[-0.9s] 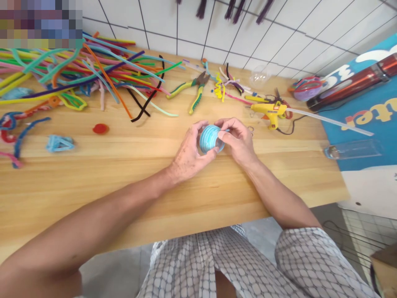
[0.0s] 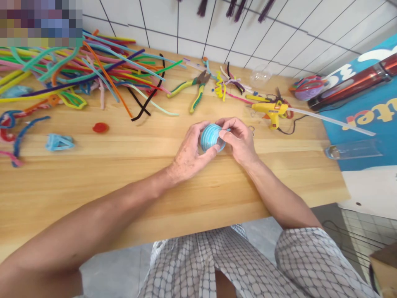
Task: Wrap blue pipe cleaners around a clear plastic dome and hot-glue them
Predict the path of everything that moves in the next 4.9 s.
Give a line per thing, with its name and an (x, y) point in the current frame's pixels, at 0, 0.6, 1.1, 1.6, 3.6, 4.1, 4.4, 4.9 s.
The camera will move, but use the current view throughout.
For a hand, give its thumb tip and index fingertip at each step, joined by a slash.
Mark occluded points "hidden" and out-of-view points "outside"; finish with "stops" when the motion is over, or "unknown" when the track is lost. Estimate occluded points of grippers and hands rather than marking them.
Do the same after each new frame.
left hand: (219, 148)/(210, 124) (217, 145)/(209, 124) (217, 145)/(209, 127) (216, 143)/(207, 125) (218, 141)/(212, 126) (214, 141)/(209, 126) (214, 143)/(208, 127) (214, 145)/(207, 128)

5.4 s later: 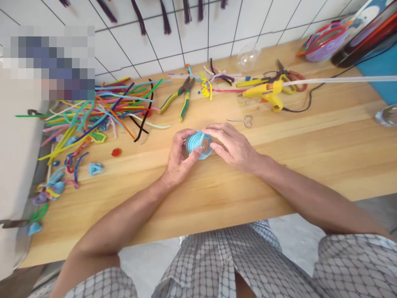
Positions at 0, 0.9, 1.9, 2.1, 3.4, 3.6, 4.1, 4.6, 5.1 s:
right hand: (211, 145)/(198, 132) (211, 150)/(200, 136) (208, 152)/(200, 136) (208, 152)/(200, 135) (207, 154)/(201, 136) (208, 154)/(200, 135) (209, 152)/(202, 135) (211, 152)/(201, 135) (212, 147)/(203, 136)

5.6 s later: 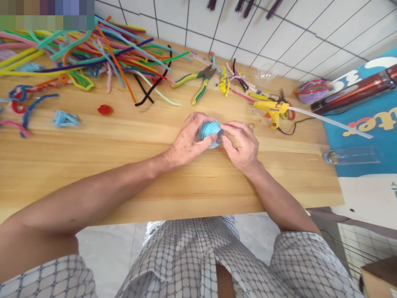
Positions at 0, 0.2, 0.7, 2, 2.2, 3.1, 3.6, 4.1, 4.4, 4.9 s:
right hand: (223, 136)/(218, 127) (223, 135)/(219, 129) (224, 130)/(221, 133) (224, 131)/(221, 131) (224, 131)/(222, 132) (218, 143)/(214, 131) (217, 144)/(214, 131) (215, 144)/(214, 131) (216, 144)/(215, 130) (220, 140)/(219, 130)

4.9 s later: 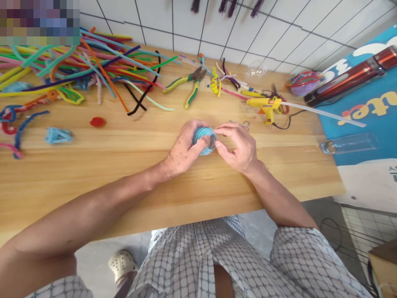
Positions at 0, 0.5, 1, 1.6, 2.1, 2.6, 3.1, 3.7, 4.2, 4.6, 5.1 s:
left hand: (208, 137)/(208, 129) (207, 137)/(207, 130) (208, 140)/(208, 131) (212, 144)/(213, 134) (212, 144)/(213, 134) (211, 143)/(212, 133) (210, 144)/(211, 132) (209, 141)/(209, 131) (210, 143)/(209, 130) stops
right hand: (216, 142)/(213, 132) (214, 144)/(209, 137) (214, 142)/(211, 139) (218, 141)/(214, 142) (218, 141)/(213, 142) (219, 141)/(215, 137) (217, 143)/(212, 141) stops

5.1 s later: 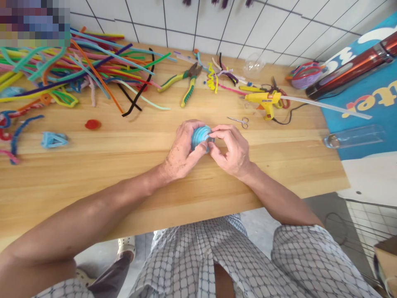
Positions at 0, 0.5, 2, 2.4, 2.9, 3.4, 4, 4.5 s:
left hand: (205, 144)/(206, 127) (206, 143)/(205, 128) (205, 138)/(205, 127) (204, 139)/(205, 127) (204, 139)/(205, 127) (204, 136)/(204, 127) (205, 140)/(205, 124) (204, 135)/(205, 121)
right hand: (211, 144)/(208, 137) (211, 144)/(208, 135) (210, 145)/(205, 136) (210, 146)/(206, 136) (209, 146)/(206, 136) (209, 145)/(206, 136) (212, 141)/(207, 133) (214, 136)/(211, 131)

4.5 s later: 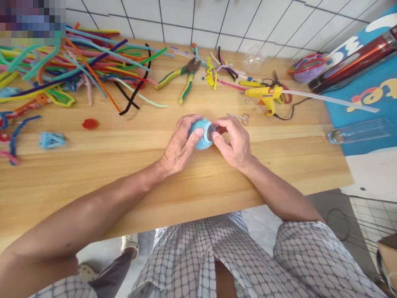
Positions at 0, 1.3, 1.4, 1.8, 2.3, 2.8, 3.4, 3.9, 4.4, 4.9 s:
clear plastic dome wrapped in blue pipe cleaner: (203, 134) (206, 137) (206, 137) (205, 137) (205, 137) (207, 136) (204, 129) (202, 126) (205, 126) (205, 126)
yellow hot glue gun: (267, 94) (267, 94) (267, 94) (267, 94) (267, 94) (267, 94) (268, 86) (246, 110) (242, 112) (241, 112)
left hand: (202, 132)/(204, 118) (215, 149)/(211, 122) (215, 148)/(211, 123) (214, 147)/(210, 124) (213, 145)/(210, 124) (214, 147)/(207, 123) (209, 141)/(200, 117) (206, 139)/(201, 115) (206, 139)/(206, 113) (206, 141)/(205, 114)
right hand: (213, 133)/(210, 128) (216, 128)/(219, 132) (215, 129)/(219, 132) (213, 131)/(217, 134) (217, 125)/(221, 128) (262, 113)/(269, 111) (262, 99)/(262, 95) (230, 125)/(236, 116) (232, 125)/(232, 114) (233, 127)/(231, 113)

